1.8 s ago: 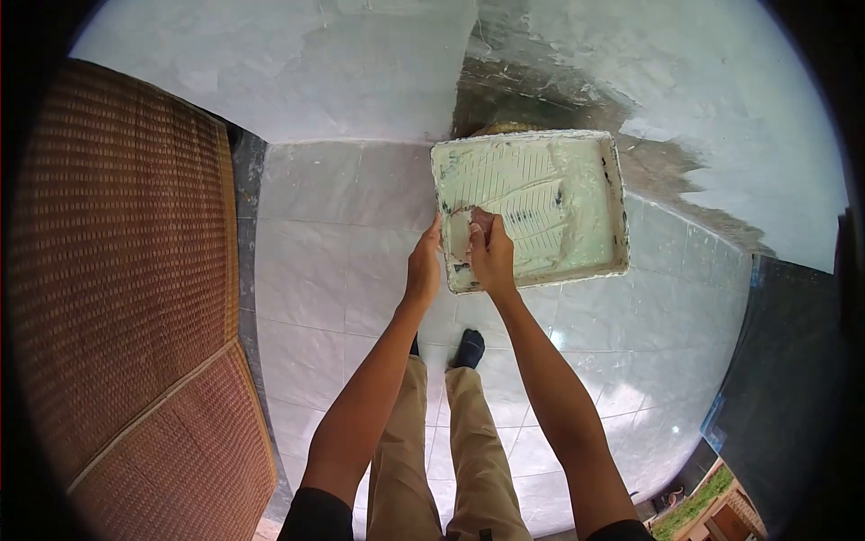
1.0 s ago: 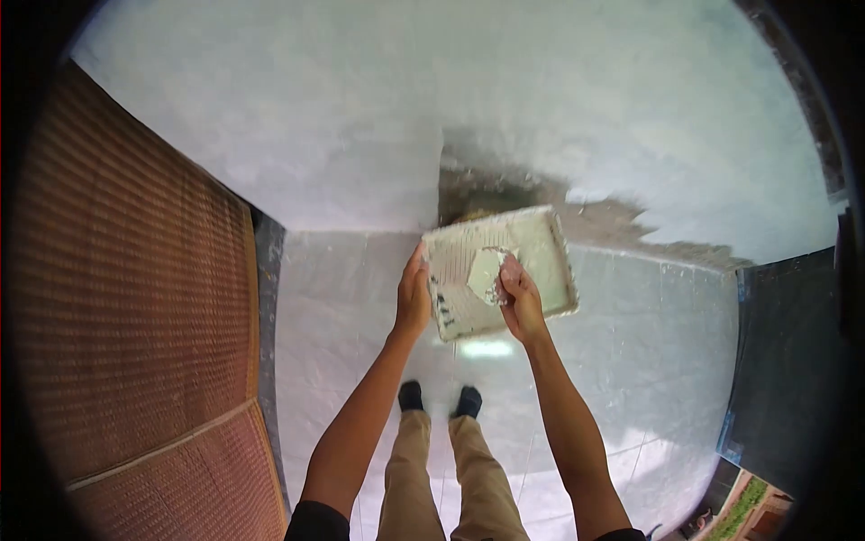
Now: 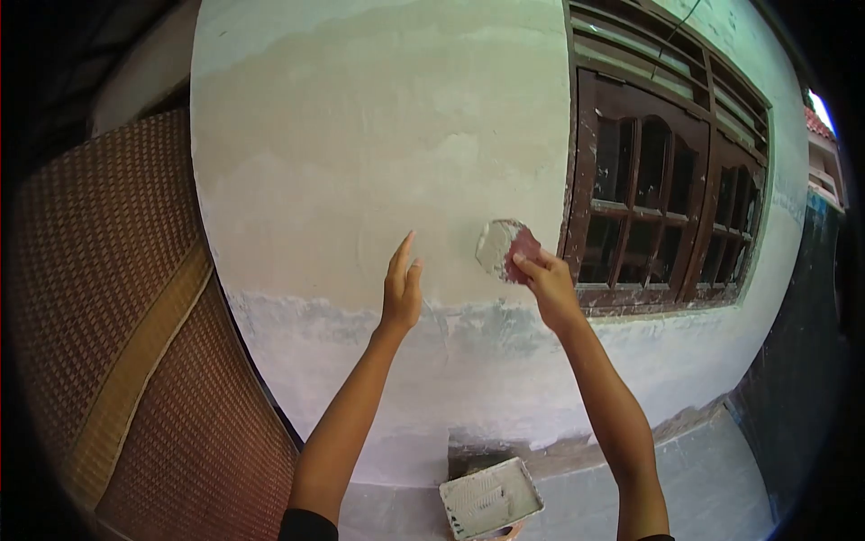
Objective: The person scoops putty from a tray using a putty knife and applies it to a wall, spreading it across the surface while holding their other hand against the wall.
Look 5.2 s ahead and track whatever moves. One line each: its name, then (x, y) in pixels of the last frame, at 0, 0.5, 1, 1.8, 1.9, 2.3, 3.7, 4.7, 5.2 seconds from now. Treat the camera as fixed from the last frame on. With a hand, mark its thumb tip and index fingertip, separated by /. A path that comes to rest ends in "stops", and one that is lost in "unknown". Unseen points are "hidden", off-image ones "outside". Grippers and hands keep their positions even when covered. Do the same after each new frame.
dark red putty scraper: (507, 252) (458, 141) (458, 148) (458, 181) (459, 187) (458, 158) (488, 132) (478, 151) (501, 149)
left hand: (417, 262)/(412, 233) (408, 195)/(398, 170) (405, 190)/(393, 159) (410, 196)/(397, 164) (411, 195)/(398, 162) (415, 193)/(404, 162) unknown
right hand: (516, 256)/(510, 249) (476, 157)/(465, 139) (468, 169)/(456, 147) (466, 197)/(458, 177) (466, 210)/(458, 190) (472, 171)/(470, 160) (491, 130)/(502, 130) (487, 148)/(504, 145) (502, 147)/(518, 145)

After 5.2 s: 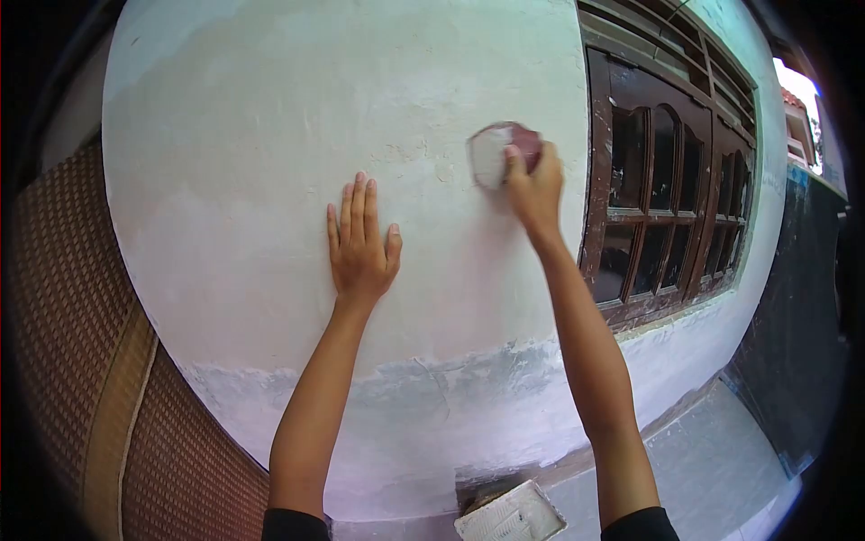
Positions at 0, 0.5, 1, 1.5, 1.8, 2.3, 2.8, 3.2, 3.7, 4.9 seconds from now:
dark red putty scraper: (503, 153) (507, 135) (548, 139) (502, 150) (468, 156) (485, 151) (498, 123) (497, 140) (498, 149) (559, 180)
right hand: (506, 150)/(525, 146) (513, 131)/(530, 124) (551, 132)/(565, 132) (508, 146)/(524, 136) (486, 149)/(501, 135) (496, 146)/(512, 136) (507, 118)/(524, 114) (511, 137)/(521, 133) (511, 146)/(522, 137) (564, 176)/(573, 175)

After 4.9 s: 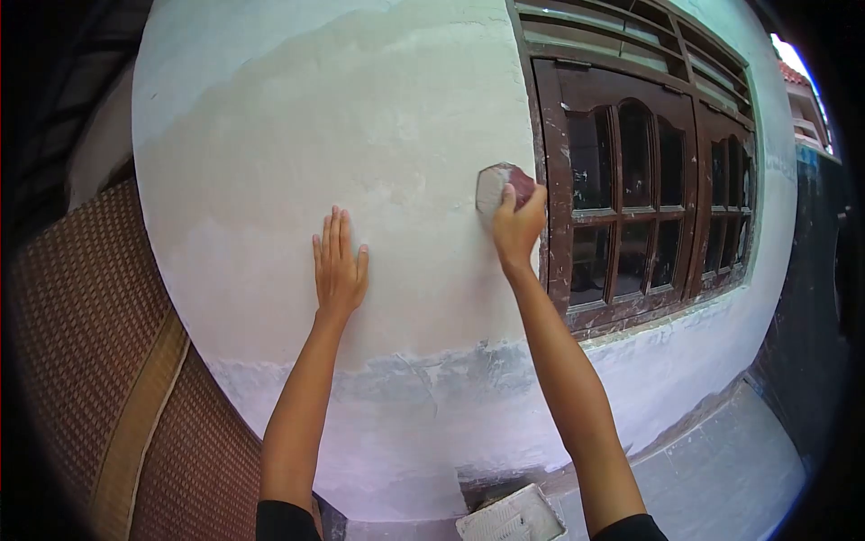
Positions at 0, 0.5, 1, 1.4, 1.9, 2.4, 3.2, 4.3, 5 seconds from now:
dark red putty scraper: (504, 191) (514, 294) (515, 437) (527, 513) (519, 509) (492, 523) outside (499, 461) (425, 224)
left hand: (362, 250)/(344, 214) (392, 333)/(381, 301) (428, 448)/(422, 432) (450, 525)/(445, 515) outside outside unknown
right hand: (506, 186)/(519, 184) (519, 291)/(525, 286) (519, 435)/(523, 429) (529, 510)/(534, 507) (520, 509)/(519, 506) (492, 532)/(491, 525) (481, 540)/(482, 537) (506, 464)/(506, 445) (442, 236)/(430, 215)

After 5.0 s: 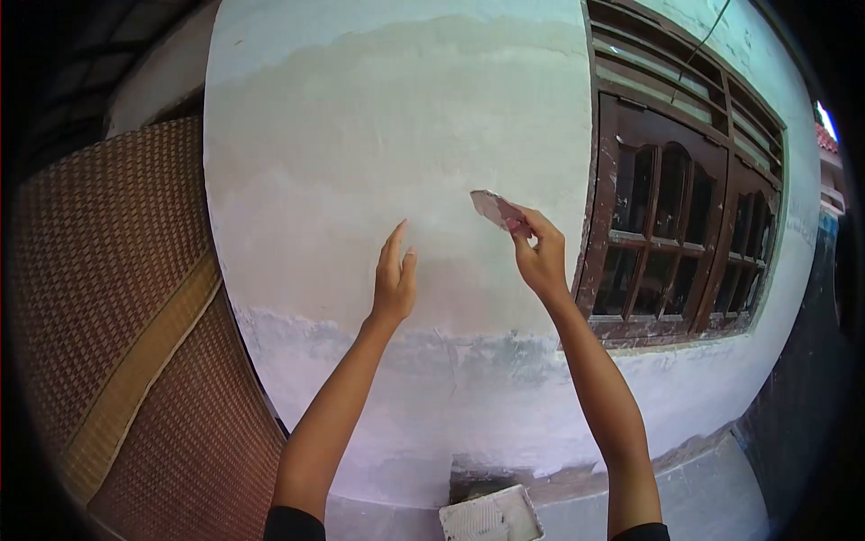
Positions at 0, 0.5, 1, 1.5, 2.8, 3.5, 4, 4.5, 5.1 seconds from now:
dark red putty scraper: (500, 212) (454, 186) (453, 194) (454, 217) (501, 179) (469, 173) (459, 180) (487, 179) (480, 165)
left hand: (411, 251)/(405, 222) (407, 220)/(398, 190) (409, 218)/(401, 188) (411, 219)/(404, 188) (418, 214)/(409, 180) unknown
right hand: (512, 225)/(506, 205) (468, 210)/(452, 186) (463, 220)/(451, 196) (465, 240)/(454, 217) (507, 177)/(517, 176) (479, 172)/(493, 168) (476, 178)/(489, 172) (500, 178)/(509, 175) (496, 163)/(507, 158)

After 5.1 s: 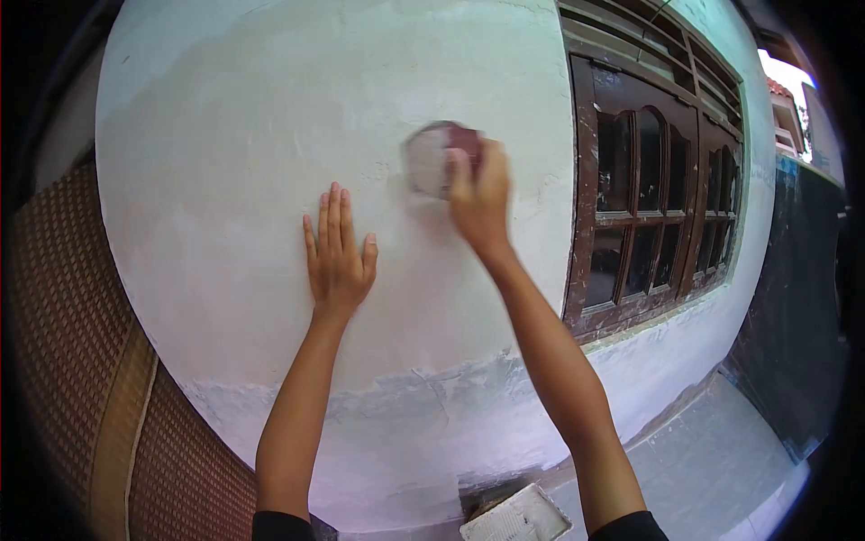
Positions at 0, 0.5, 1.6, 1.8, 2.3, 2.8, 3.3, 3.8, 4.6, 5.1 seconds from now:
dark red putty scraper: (442, 157) (517, 153) (541, 180) (535, 180) (545, 199) (389, 183) (410, 167) (390, 178) (422, 173) (397, 182)
right hand: (465, 152)/(477, 143) (531, 149)/(536, 150) (556, 176)/(561, 173) (548, 178)/(555, 170) (558, 195)/(559, 193) (401, 179)/(413, 166) (420, 160)/(432, 156) (408, 169)/(421, 161) (441, 168)/(456, 163) (418, 174)/(429, 167)

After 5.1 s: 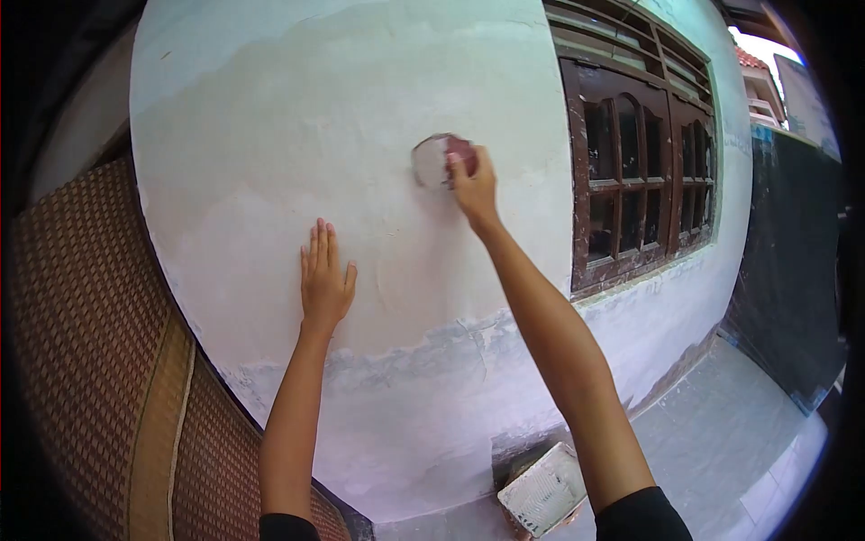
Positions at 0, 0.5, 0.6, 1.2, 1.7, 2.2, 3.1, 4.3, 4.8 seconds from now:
dark red putty scraper: (443, 160) (505, 203) (511, 224) (555, 353) (567, 447) (564, 466) (549, 469) (523, 508) (528, 509)
left hand: (349, 263)/(329, 224) (355, 268)/(334, 230) (369, 278)/(348, 240) (468, 376)/(453, 352) (496, 468)/(483, 457) (516, 512)/(502, 507) (517, 518)/(509, 516) stops
right hand: (460, 153)/(466, 148) (517, 197)/(517, 199) (522, 217)/(522, 217) (562, 347)/(556, 342) (569, 441)/(567, 440) (564, 465)/(565, 462) (554, 476)/(551, 471) (525, 505)/(525, 502) (529, 506)/(527, 504)

